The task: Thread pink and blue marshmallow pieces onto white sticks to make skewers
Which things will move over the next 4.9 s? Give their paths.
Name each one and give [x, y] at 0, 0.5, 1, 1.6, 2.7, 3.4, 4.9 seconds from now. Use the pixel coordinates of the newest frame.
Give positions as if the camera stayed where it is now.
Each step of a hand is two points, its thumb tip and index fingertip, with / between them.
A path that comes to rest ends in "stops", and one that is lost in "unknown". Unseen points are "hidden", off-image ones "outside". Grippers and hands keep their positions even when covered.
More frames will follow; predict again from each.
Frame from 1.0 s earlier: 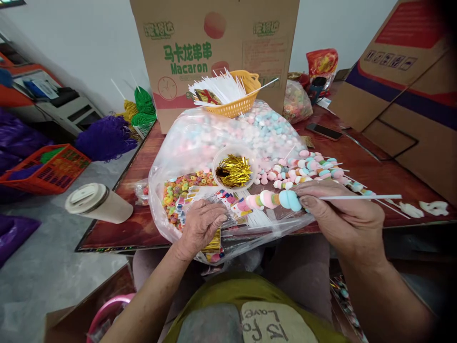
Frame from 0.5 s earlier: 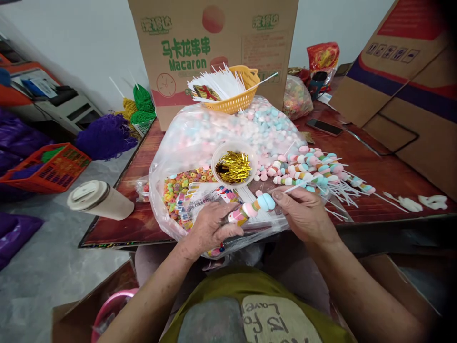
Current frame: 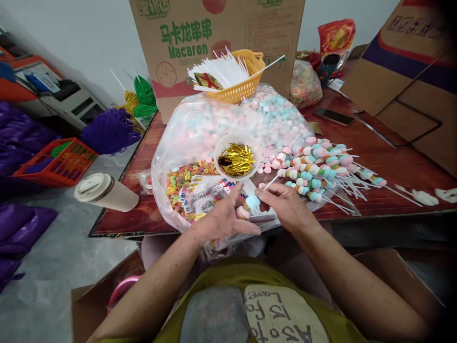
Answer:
pastel marshmallow skewer on white stick: [253, 203] [254, 204] [245, 202] [248, 207] [243, 213] hidden [232, 220]
clear printed plastic wrapper: [216, 248] [206, 252] [215, 241] [221, 248] [219, 247] hidden [220, 248]
left hand: [257, 230]/[244, 184] [236, 254]/[237, 238] [239, 233]/[236, 222] [257, 244]/[251, 229] [240, 225]/[232, 217] [250, 225]/[246, 230] [246, 225]/[246, 238]
right hand: [254, 190]/[260, 202] [259, 196]/[259, 201] [251, 192]/[255, 205] [248, 196]/[250, 207] [246, 206]/[252, 216] [242, 211]/[250, 222] [236, 214]/[240, 224]

